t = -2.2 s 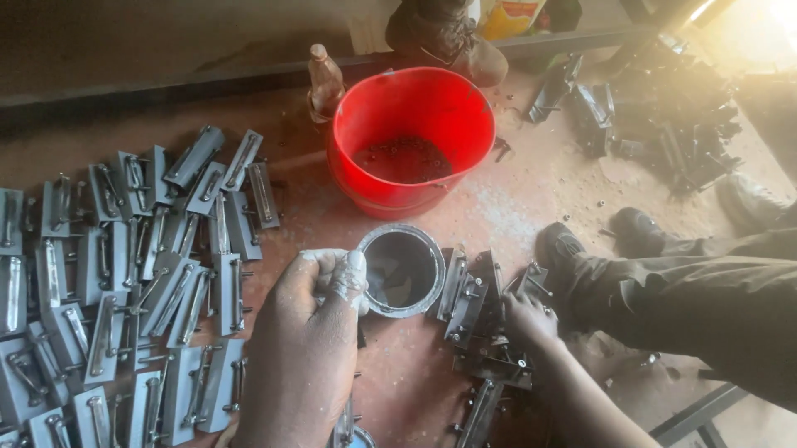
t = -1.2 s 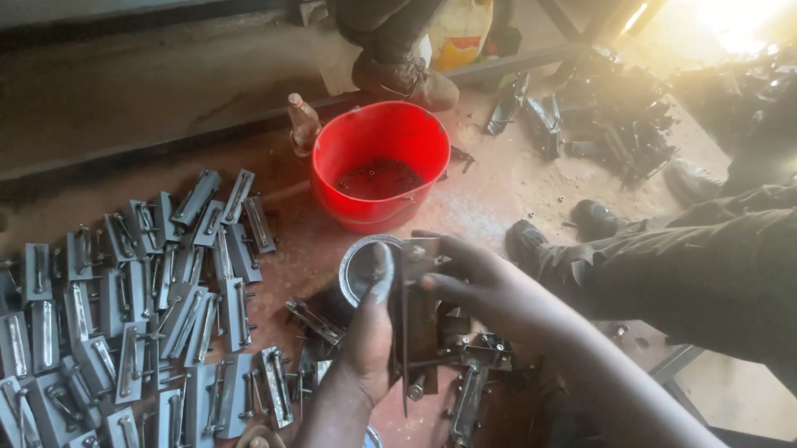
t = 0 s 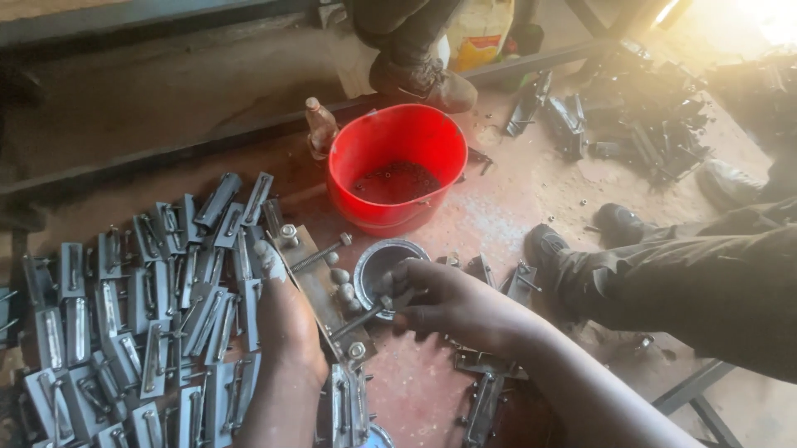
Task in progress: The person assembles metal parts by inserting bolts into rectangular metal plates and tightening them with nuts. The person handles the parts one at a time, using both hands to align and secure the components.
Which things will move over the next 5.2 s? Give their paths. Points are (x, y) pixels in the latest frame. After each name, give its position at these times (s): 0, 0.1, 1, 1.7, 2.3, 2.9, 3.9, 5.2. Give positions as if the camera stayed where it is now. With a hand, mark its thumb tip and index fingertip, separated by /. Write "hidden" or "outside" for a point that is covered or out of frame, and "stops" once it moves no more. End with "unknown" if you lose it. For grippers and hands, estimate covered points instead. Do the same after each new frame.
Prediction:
metal bracket with bolts: (319, 295) (326, 295) (318, 295) (322, 296) (326, 298) (329, 300) (328, 309) (331, 309)
left hand: (269, 228)/(343, 250) (273, 228)/(343, 251) (273, 236)/(300, 259) (271, 246)/(299, 270) (263, 242)/(295, 258) (265, 255)/(318, 268) (257, 260)/(323, 272) (299, 289)/(330, 285)
right hand: (407, 290)/(409, 297) (396, 287)/(400, 298) (384, 306)/(383, 315) (380, 304)/(377, 298) (389, 291)/(387, 307) (394, 289)/(390, 285) (358, 345)/(376, 309) (357, 351)/(354, 337)

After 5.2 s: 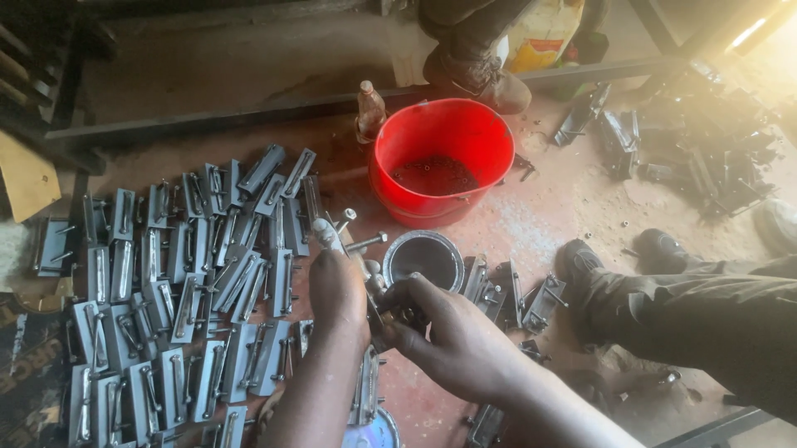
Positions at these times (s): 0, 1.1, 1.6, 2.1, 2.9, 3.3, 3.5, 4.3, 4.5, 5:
metal bracket with bolts: (365, 286) (391, 293) (395, 296) (396, 294) (404, 294) (400, 292) (397, 288) (398, 291) (402, 293) (385, 290)
left hand: (339, 261)/(369, 262) (374, 223)/(407, 265) (377, 221)/(408, 263) (379, 214)/(415, 262) (393, 207)/(418, 247) (387, 206)/(421, 250) (387, 201)/(412, 237) (386, 210)/(427, 256) (394, 207)/(428, 255) (356, 211)/(396, 264)
right hand: (394, 327)/(389, 314) (456, 264)/(446, 236) (459, 272)/(436, 255) (448, 251)/(444, 265) (443, 245)/(430, 237) (454, 238)/(433, 250) (452, 237)/(428, 229) (447, 243)/(430, 238) (450, 243)/(434, 257) (518, 204)/(501, 198)

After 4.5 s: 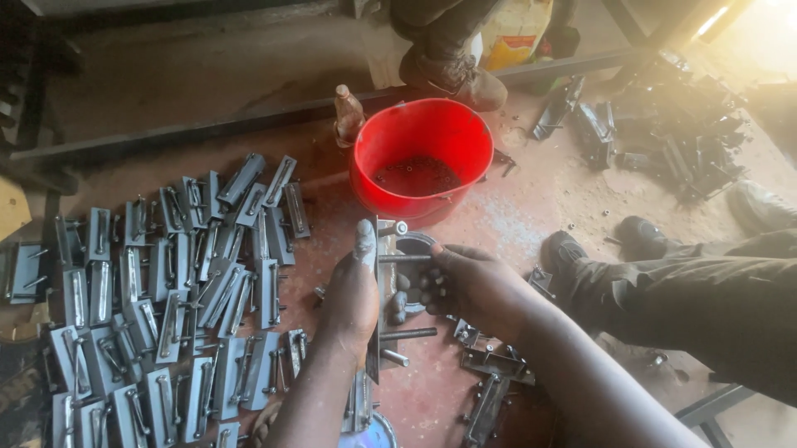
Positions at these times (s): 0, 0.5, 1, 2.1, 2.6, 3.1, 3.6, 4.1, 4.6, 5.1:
metal bracket with bolts: (384, 299) (367, 296) (393, 307) (391, 303) (391, 302) (391, 303) (387, 304) (388, 305) (356, 309) hidden
left hand: (370, 212)/(409, 258) (332, 219)/(377, 269) (398, 236)/(399, 280) (395, 243)/(395, 276) (397, 242)/(395, 278) (396, 244)/(392, 275) (394, 244)/(395, 277) (395, 245)/(392, 279) (355, 280)/(329, 281) (376, 277)/(359, 269)
right hand: (431, 244)/(416, 259) (497, 201)/(481, 196) (413, 260)/(417, 244) (419, 241)/(411, 264) (423, 236)/(416, 260) (416, 254)/(421, 252) (419, 238)/(413, 269) (409, 260)/(417, 257) (420, 247)/(421, 256) (474, 205)/(472, 198)

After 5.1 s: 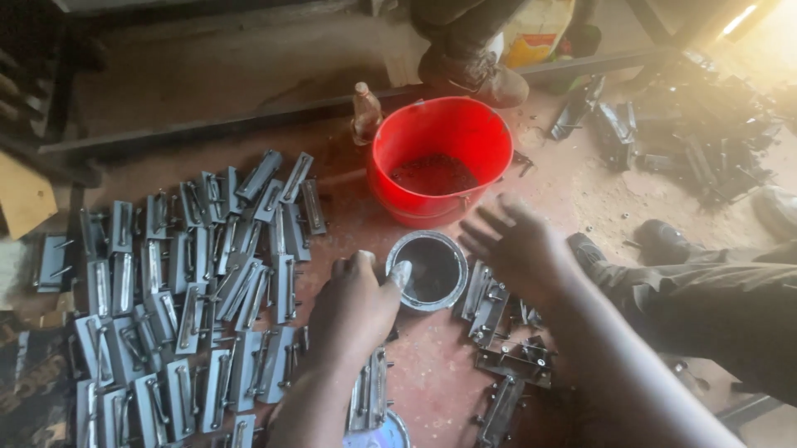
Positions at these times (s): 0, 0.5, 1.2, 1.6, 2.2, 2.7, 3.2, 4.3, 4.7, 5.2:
metal bracket with bolts: (512, 366) (512, 366) (495, 350) (493, 323) (496, 310) (476, 314) (486, 306) (462, 296) (435, 295) (423, 293)
left hand: (392, 279)/(374, 270) (421, 280)/(395, 270) (431, 281)/(406, 278) (434, 280)/(419, 266) (422, 227)/(477, 239) (413, 229)/(466, 251) (431, 241)/(469, 243) (426, 246)/(431, 243) (389, 235)/(392, 239) (380, 233)/(383, 235)
right hand: (491, 207)/(489, 200) (535, 308)/(521, 298) (487, 366)/(500, 353) (496, 303)/(491, 307) (469, 253)/(443, 268) (460, 249)/(448, 279) (458, 244)/(454, 264) (459, 238)/(456, 267) (450, 254)/(445, 257) (451, 250)/(440, 258)

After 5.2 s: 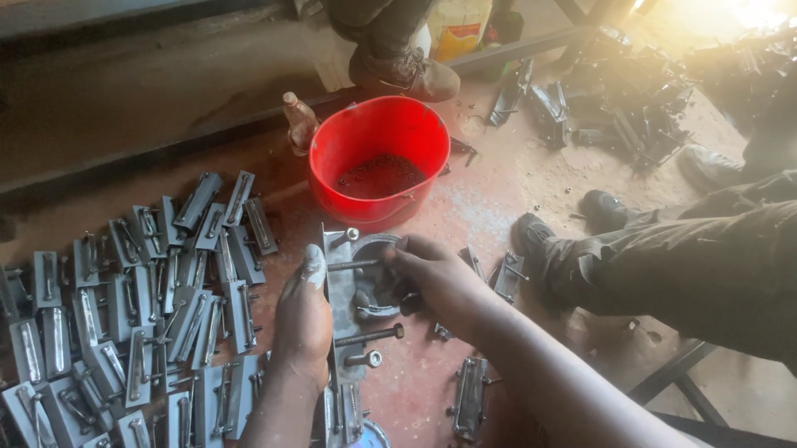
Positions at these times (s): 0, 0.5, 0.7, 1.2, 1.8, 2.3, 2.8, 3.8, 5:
metal bracket with bolts: (345, 307) (350, 311) (340, 305) (305, 298) (307, 299) (306, 300) (296, 313) (299, 309) (347, 303)
left hand: (309, 247)/(321, 247) (314, 249)/(325, 248) (305, 247)/(310, 248) (249, 246)/(306, 248) (255, 245)/(302, 239) (252, 245)/(300, 244) (246, 271)/(278, 264) (248, 259)/(284, 261) (345, 258)/(347, 269)
right hand: (388, 253)/(379, 263) (387, 252)/(381, 258) (382, 249)/(371, 272) (359, 286)/(368, 311) (364, 281)/(367, 304) (359, 295)/(358, 299) (328, 319)/(352, 318) (356, 333)/(330, 316) (369, 267)/(374, 250)

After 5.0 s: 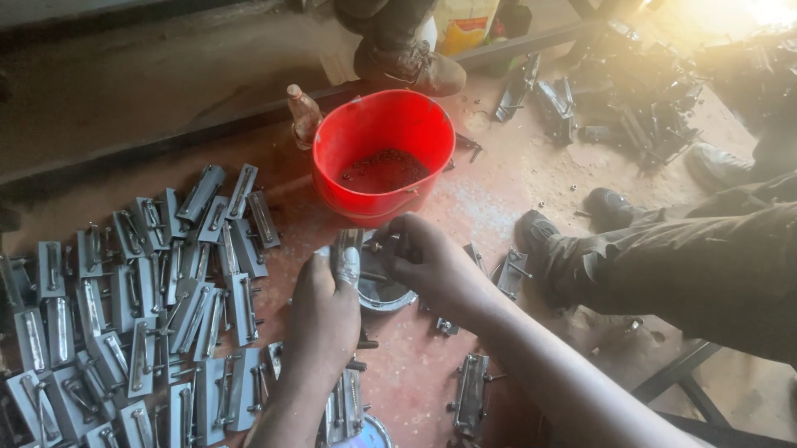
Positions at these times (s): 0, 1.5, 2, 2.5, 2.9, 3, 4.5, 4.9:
metal bracket with bolts: (349, 296) (358, 297) (360, 297) (359, 298) (359, 299) (357, 311) (378, 381) (388, 371)
left hand: (347, 252)/(350, 262) (360, 259)/(352, 258) (365, 261)/(352, 259) (362, 261)/(350, 257) (363, 259)/(351, 265) (369, 272)/(354, 287) (364, 334)/(366, 307) (388, 311)/(376, 302)
right hand: (371, 260)/(377, 244) (394, 243)/(387, 251) (391, 247)/(392, 251) (388, 243)/(385, 261) (392, 242)/(391, 258) (407, 232)/(407, 244) (440, 242)/(443, 248) (454, 326)/(463, 328)

